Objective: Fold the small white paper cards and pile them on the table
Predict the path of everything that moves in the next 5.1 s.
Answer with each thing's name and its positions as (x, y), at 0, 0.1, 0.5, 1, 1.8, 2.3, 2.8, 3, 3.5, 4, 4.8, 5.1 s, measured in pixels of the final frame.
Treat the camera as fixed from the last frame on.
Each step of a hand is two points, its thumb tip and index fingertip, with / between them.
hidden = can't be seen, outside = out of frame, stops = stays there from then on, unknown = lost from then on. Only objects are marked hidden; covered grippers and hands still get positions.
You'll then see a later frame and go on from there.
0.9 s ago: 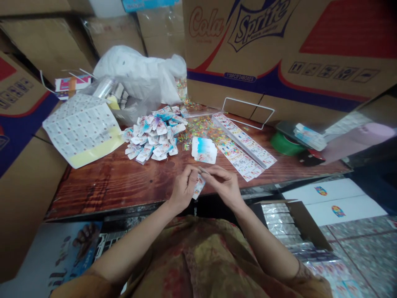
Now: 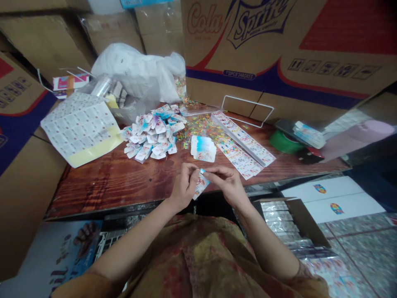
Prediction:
small white and blue paper card: (200, 184) (201, 184) (200, 185) (178, 146) hidden hidden hidden hidden hidden hidden hidden hidden
small white and blue paper card: (203, 148) (203, 148) (203, 148) (203, 148) (203, 147) (203, 152) (204, 164) (204, 169) (198, 174) (199, 176) (200, 182) (198, 182)
left hand: (197, 171)/(197, 170) (197, 172)/(197, 170) (197, 172)/(198, 170) (177, 138)/(176, 134) (198, 163)/(196, 162) (197, 164)/(193, 161) (206, 165)/(207, 166) (206, 171)/(206, 173) (207, 184)/(200, 186) (214, 189)/(206, 178) (197, 170)/(197, 170) (194, 169)/(196, 168)
right hand: (204, 174)/(204, 172) (205, 175)/(202, 174) (205, 177)/(201, 176) (205, 158)/(205, 148) (204, 159)/(208, 151) (207, 156)/(208, 156) (208, 162)/(208, 156) (205, 164)/(202, 160) (200, 179)/(199, 184) (202, 174)/(204, 170) (204, 173)/(203, 171) (205, 174)/(199, 174)

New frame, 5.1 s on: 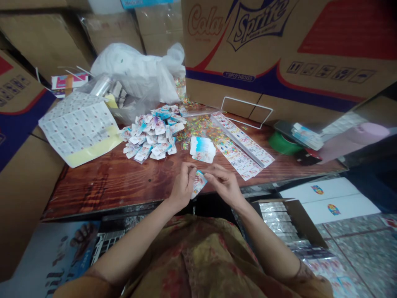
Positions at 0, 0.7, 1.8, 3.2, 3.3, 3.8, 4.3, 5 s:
small white and blue paper card: (203, 149) (202, 147) (201, 167) (201, 177) (198, 180) (199, 181) (201, 181) hidden
left hand: (194, 170)/(196, 168) (161, 115)/(156, 102) (203, 170)/(204, 171) (202, 171)/(202, 171) (196, 167)/(199, 169) (195, 171)/(196, 168) (197, 170)/(198, 167) (163, 120)/(162, 107)
right hand: (205, 175)/(199, 175) (204, 159)/(207, 149) (201, 164)/(200, 159) (205, 169)/(204, 167) (206, 170)/(202, 167) (204, 172)/(204, 170) (205, 172)/(203, 171) (202, 157)/(204, 149)

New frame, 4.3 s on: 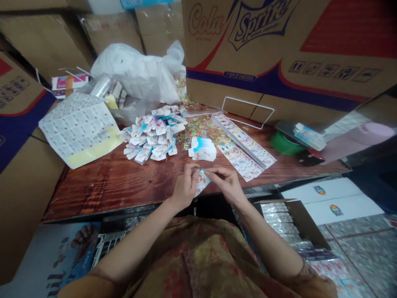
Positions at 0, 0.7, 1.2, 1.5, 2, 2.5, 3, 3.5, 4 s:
small white and blue paper card: (203, 149) (200, 147) (198, 159) (200, 169) (197, 177) (201, 178) (198, 187) (200, 184) (188, 168)
left hand: (198, 172)/(198, 168) (163, 121)/(162, 107) (201, 163)/(203, 160) (203, 173)/(203, 177) (205, 186)/(201, 186) (215, 190)/(207, 179) (195, 172)/(196, 172) (195, 172)/(195, 169) (184, 153)/(186, 154)
right hand: (206, 173)/(203, 172) (203, 157)/(205, 150) (204, 158)/(206, 155) (201, 164)/(199, 161) (201, 180)/(197, 186) (202, 174)/(204, 170) (204, 172)/(200, 173) (202, 174)/(201, 171) (201, 164)/(195, 157)

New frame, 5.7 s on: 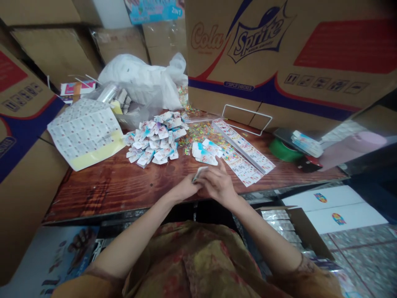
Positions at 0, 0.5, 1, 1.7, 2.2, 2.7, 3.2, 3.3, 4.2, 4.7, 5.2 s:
small white and blue paper card: (199, 175) (202, 182) (199, 184) (203, 186) (190, 167) hidden hidden hidden hidden hidden hidden
small white and blue paper card: (211, 150) (211, 150) (211, 150) (211, 150) (211, 150) (212, 148) (203, 167) (202, 171) (200, 179) (199, 184) (198, 183)
left hand: (203, 184)/(205, 184) (216, 196)/(207, 193) (199, 171)/(202, 171) (198, 176)/(199, 173) (185, 156)/(188, 154) (185, 141)/(184, 136) (203, 172)/(204, 173) (202, 173)/(203, 175) (215, 193)/(207, 182) (194, 171)/(194, 169) (194, 171)/(196, 169)
right hand: (202, 177)/(197, 182) (202, 180)/(203, 175) (208, 175)/(201, 172) (206, 177)/(204, 173) (207, 163)/(202, 156) (212, 147)/(213, 141) (203, 164)/(202, 157) (203, 165)/(200, 163) (203, 176)/(203, 172) (205, 178)/(200, 175) (203, 177)/(200, 177)

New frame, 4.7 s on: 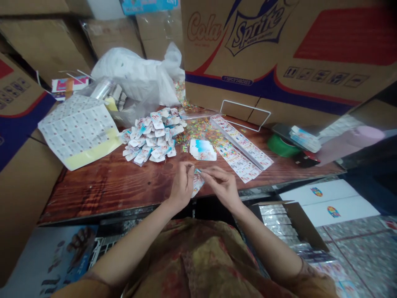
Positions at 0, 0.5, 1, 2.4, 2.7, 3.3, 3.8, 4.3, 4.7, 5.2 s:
small white and blue paper card: (197, 182) (196, 181) (162, 123) hidden hidden hidden hidden hidden hidden hidden
small white and blue paper card: (203, 150) (203, 150) (200, 148) (197, 173) (197, 175) (197, 181) (200, 182) (186, 167) hidden hidden
small white and blue paper card: hidden hidden hidden (203, 148) (203, 148) (203, 148) (203, 148) (203, 148) (202, 147) (200, 160)
left hand: (192, 168)/(193, 167) (192, 168)/(194, 166) (162, 122)/(163, 113) (204, 183)/(201, 186) (211, 189)/(203, 187) (196, 168)/(198, 171) (195, 172)/(196, 167) (182, 158)/(186, 156) (159, 117)/(155, 103) (203, 162)/(205, 162)
right hand: (203, 176)/(199, 173) (201, 175)/(198, 175) (204, 154)/(205, 151) (200, 177)/(198, 182) (204, 176)/(205, 166) (204, 172)/(201, 169) (204, 173)/(204, 170) (202, 164)/(199, 158) (205, 156)/(208, 150) (207, 162)/(208, 157)

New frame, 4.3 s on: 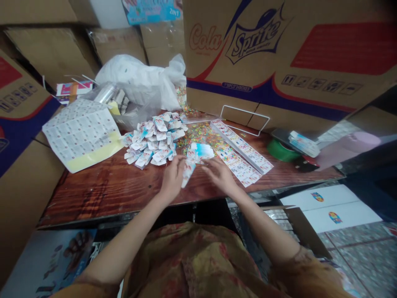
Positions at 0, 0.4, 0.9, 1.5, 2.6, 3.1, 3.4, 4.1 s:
small white and blue paper card: (203, 151) (203, 151) (201, 164) (198, 178) (199, 187) (200, 188) (195, 186) hidden
left hand: (183, 161)/(187, 160) (161, 122)/(157, 108) (204, 166)/(205, 166) (206, 184)/(210, 180) (196, 174)/(198, 173) (196, 175)/(197, 171) (193, 172)/(195, 175) (192, 150)/(189, 144)
right hand: (203, 168)/(200, 162) (205, 160)/(208, 154) (207, 166)/(208, 161) (205, 180)/(198, 184) (206, 181)/(202, 175) (204, 178)/(203, 177) (204, 177)/(195, 177) (210, 157)/(213, 155)

